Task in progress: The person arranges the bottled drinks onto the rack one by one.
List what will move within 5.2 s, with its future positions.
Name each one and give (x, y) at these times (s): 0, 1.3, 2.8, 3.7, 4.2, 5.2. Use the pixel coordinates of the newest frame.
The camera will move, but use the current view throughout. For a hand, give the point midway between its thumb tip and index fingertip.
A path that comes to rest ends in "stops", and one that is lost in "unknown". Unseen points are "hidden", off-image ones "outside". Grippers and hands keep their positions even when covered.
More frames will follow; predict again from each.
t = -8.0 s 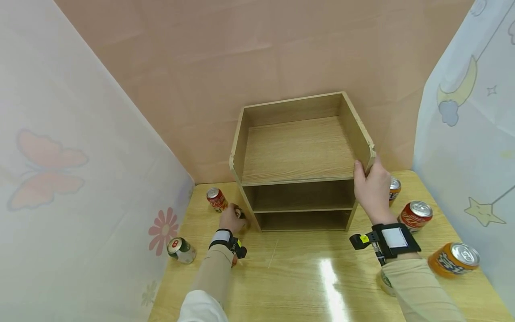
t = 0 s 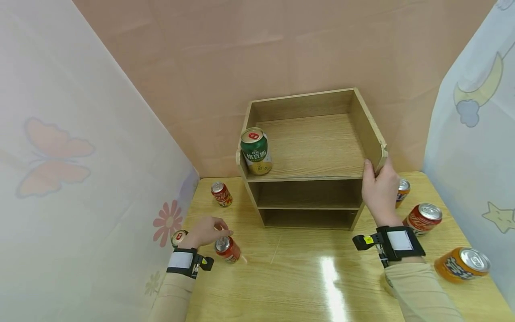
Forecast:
red Coca-Cola can with blue and white band: (228, 250) (229, 247) (240, 234) (258, 218) (262, 209) (270, 199)
left hand: (232, 235) (233, 251) (245, 226) (265, 218) (270, 211) (279, 199)

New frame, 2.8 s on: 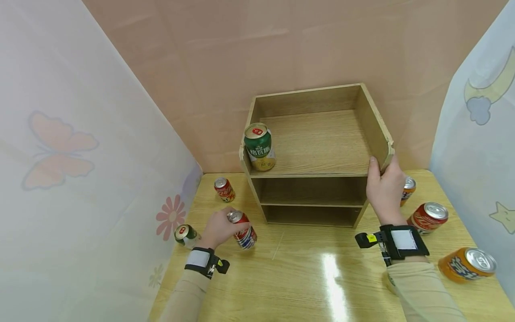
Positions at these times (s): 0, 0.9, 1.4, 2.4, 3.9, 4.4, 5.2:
red Coca-Cola can with blue and white band: (242, 230) (261, 215) (264, 206) (273, 196) (275, 185) stops
left hand: (248, 222) (268, 215) (272, 207) (282, 196) (281, 177) stops

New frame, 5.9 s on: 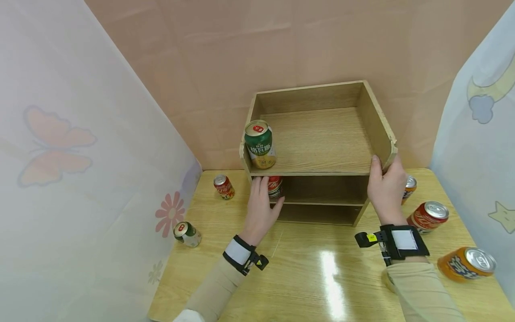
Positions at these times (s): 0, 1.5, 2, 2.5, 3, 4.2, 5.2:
red Coca-Cola can with yellow band: (224, 187) (224, 187) (226, 185) (227, 188) (230, 195) (232, 202) (234, 208)
left hand: (281, 187) (224, 170) (231, 183) (232, 188) (234, 195) (235, 198) (238, 204)

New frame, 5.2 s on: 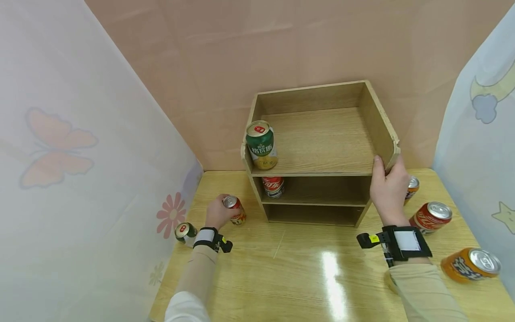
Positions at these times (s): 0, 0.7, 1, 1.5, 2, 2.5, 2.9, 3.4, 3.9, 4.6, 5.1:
red Coca-Cola can with yellow band: (235, 209) (244, 215) (252, 218) (263, 220) (276, 212) (291, 203) (295, 199) (297, 196) (297, 192) (299, 188) (297, 187)
left hand: (239, 205) (248, 211) (255, 214) (270, 219) (285, 216) (299, 206) (304, 201) (307, 198) (306, 194) (306, 188) (304, 182)

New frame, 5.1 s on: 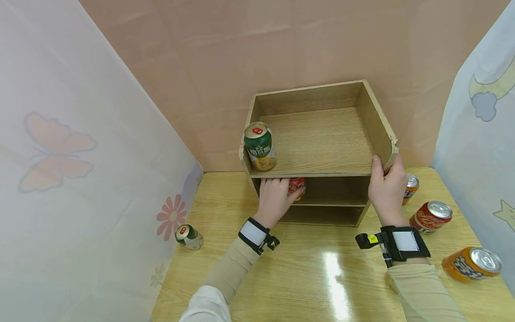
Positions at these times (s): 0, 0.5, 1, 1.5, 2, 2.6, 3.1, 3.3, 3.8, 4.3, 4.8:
left hand: (303, 183) (305, 183) (304, 179) (301, 182) (298, 193) (263, 190) (211, 171) (199, 177) (191, 201) (193, 224) (202, 233)

